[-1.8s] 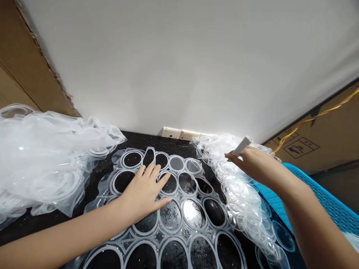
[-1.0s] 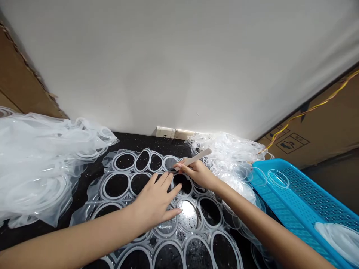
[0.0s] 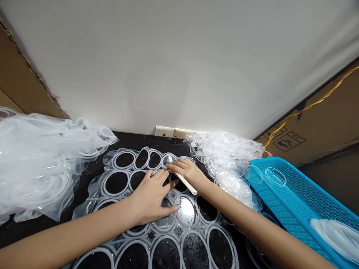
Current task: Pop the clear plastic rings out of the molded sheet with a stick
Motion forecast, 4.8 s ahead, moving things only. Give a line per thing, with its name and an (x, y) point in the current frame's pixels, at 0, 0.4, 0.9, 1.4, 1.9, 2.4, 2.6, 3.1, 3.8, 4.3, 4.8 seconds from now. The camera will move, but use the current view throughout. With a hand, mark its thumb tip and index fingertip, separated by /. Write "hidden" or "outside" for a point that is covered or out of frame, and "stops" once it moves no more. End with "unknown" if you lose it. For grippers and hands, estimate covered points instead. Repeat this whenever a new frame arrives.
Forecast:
flat white stick tool: (185, 182) (178, 175) (225, 127) (232, 155) (208, 161) (204, 175) (204, 182) (195, 172) (238, 129) (254, 169) (319, 228)
clear plastic disc: (169, 159) (169, 158) (194, 174) stops
left hand: (180, 206)/(177, 184) (179, 206)/(176, 183) (176, 208)/(178, 180) (191, 195)/(188, 175) (195, 208)/(188, 184) (196, 214)/(190, 184) (196, 218)/(193, 184) (197, 216)/(189, 181) (194, 213)/(189, 180) (192, 198)/(189, 180) (192, 180)/(189, 176)
right hand: (169, 173)/(165, 168) (170, 165)/(166, 159) (206, 125)/(202, 126) (208, 156)/(203, 161) (192, 165)/(186, 168) (191, 173)/(183, 171) (188, 177)/(181, 172) (184, 167)/(178, 161) (230, 124)/(222, 126) (231, 168)/(227, 173) (270, 211)/(253, 206)

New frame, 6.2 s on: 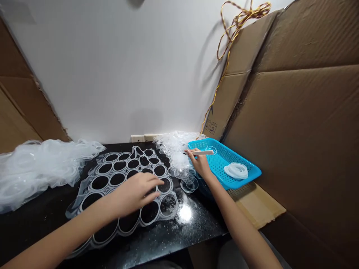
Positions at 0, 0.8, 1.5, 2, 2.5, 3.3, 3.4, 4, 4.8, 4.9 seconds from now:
flat white stick tool: (200, 152) (186, 164) (165, 192) (165, 195) (168, 191) (143, 175) (140, 175) (107, 185) (93, 233) (98, 222)
molded sheet of clear plastic rings: (126, 187) (126, 187) (126, 187) (126, 187) (126, 187) (116, 191) (117, 191) (112, 190) stops
left hand: (160, 196)/(165, 188) (181, 262)/(181, 234) (169, 264)/(167, 232) (169, 261)/(168, 233) (146, 266)/(157, 244) (77, 239)/(82, 217) (84, 234)/(85, 211) (86, 237)/(87, 216) (80, 236)/(87, 220) (78, 236)/(88, 217)
right hand: (187, 151)/(183, 154) (172, 167)/(173, 173) (152, 205)/(151, 215) (153, 207)/(153, 216) (154, 205)/(155, 214) (125, 188)/(126, 195) (121, 188)/(123, 195) (86, 201)/(88, 208) (80, 217)/(77, 213) (80, 217)/(78, 211)

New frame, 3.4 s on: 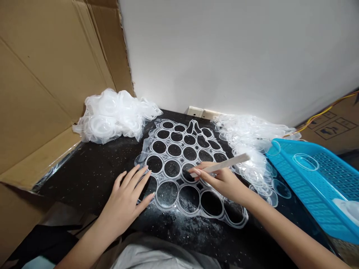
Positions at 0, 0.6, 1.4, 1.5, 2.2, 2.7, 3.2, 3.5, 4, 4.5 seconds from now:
flat white stick tool: (222, 165) (173, 157) (158, 197) (162, 188) (196, 153) (196, 166) (196, 168) (194, 176) (173, 158) (173, 161)
molded sheet of clear plastic rings: (186, 170) (180, 166) (181, 167) (180, 167) (182, 165) (183, 165) (184, 165) (183, 165) (180, 165) (178, 163)
left hand: (151, 194)/(152, 173) (152, 196)/(152, 177) (149, 194)/(152, 180) (147, 193)/(153, 178) (149, 194)/(158, 180) (170, 208)/(174, 185) (170, 207)/(174, 185) (171, 208)/(175, 185) (156, 207)/(156, 180) (158, 207)/(155, 180)
right hand: (195, 170)/(191, 177) (155, 165)/(154, 171) (149, 177)/(144, 170) (148, 176)/(145, 169) (175, 162)/(170, 166) (177, 171)/(172, 174) (177, 172)/(173, 176) (177, 177)/(173, 181) (154, 166)/(152, 171) (154, 167)/(154, 174)

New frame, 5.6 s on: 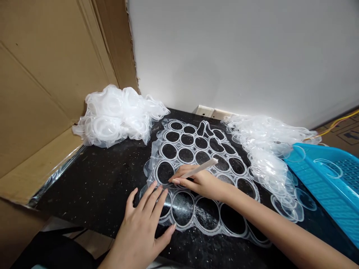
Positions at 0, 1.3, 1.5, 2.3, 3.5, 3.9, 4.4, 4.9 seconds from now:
flat white stick tool: (195, 170) (196, 195) (189, 191) (209, 169) (219, 195) (224, 191) (219, 215) (247, 173)
left hand: (171, 219)/(170, 190) (168, 219)/(169, 193) (167, 218)/(169, 193) (162, 215)/(169, 192) (197, 228)/(191, 198) (193, 225)/(192, 198) (192, 226)/(191, 199) (190, 224)/(192, 199)
right hand: (175, 181)/(170, 183) (172, 186)/(162, 178) (168, 177)/(161, 171) (182, 173)/(174, 172) (196, 193)/(188, 193) (202, 190)/(193, 187) (194, 194)/(184, 183) (213, 177)/(202, 176)

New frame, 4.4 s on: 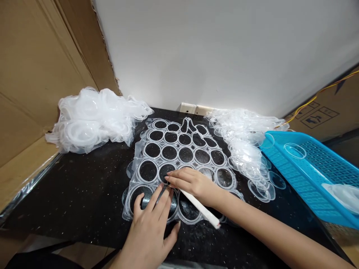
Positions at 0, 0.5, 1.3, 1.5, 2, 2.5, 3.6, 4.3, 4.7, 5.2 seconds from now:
flat white stick tool: (197, 204) (219, 162) (222, 179) (221, 180) (219, 228) (213, 201) (225, 153) (250, 178) (244, 180) (246, 188)
molded sheet of clear plastic rings: (180, 170) (180, 171) (182, 172) (181, 172) (182, 171) (182, 172) (182, 170) (187, 173) stops
left hand: (175, 218)/(174, 193) (173, 217)/(174, 193) (197, 222)/(193, 195) (197, 222)/(193, 196) (199, 222)/(192, 200) (198, 221)/(193, 197) (187, 221)/(194, 199) (214, 222)/(216, 200) (225, 229)/(222, 205) (234, 232)/(223, 208)
right hand: (174, 188)/(166, 179) (189, 169)/(180, 170) (200, 184)/(193, 187) (199, 186)/(193, 189) (194, 200)/(184, 187) (192, 181)/(185, 173) (204, 161)/(195, 162) (228, 185)/(216, 184) (227, 187)/(217, 190) (227, 193)/(217, 195)

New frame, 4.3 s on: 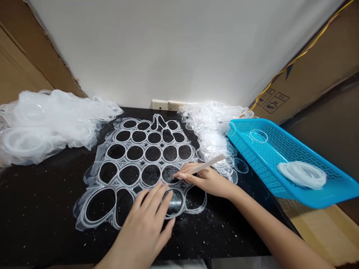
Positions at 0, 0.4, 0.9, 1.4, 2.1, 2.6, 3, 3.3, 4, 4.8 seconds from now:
flat white stick tool: (202, 167) (198, 169) (199, 176) (202, 187) (195, 189) (217, 159) (208, 165) (209, 165) (208, 167) (226, 190)
left hand: (170, 215)/(173, 193) (182, 220)/(182, 197) (188, 221)/(183, 199) (187, 222)/(183, 198) (186, 225)/(182, 199) (184, 226)/(183, 204) (202, 217)/(196, 208) (198, 217)/(193, 206) stops
right hand: (181, 176)/(173, 176) (180, 179)/(174, 183) (180, 184)/(173, 187) (179, 192)/(170, 188) (173, 180)/(166, 173) (192, 172)/(185, 173) (192, 179)/(189, 182) (194, 178)/(190, 182) (192, 179)/(190, 183) (201, 189)/(190, 186)

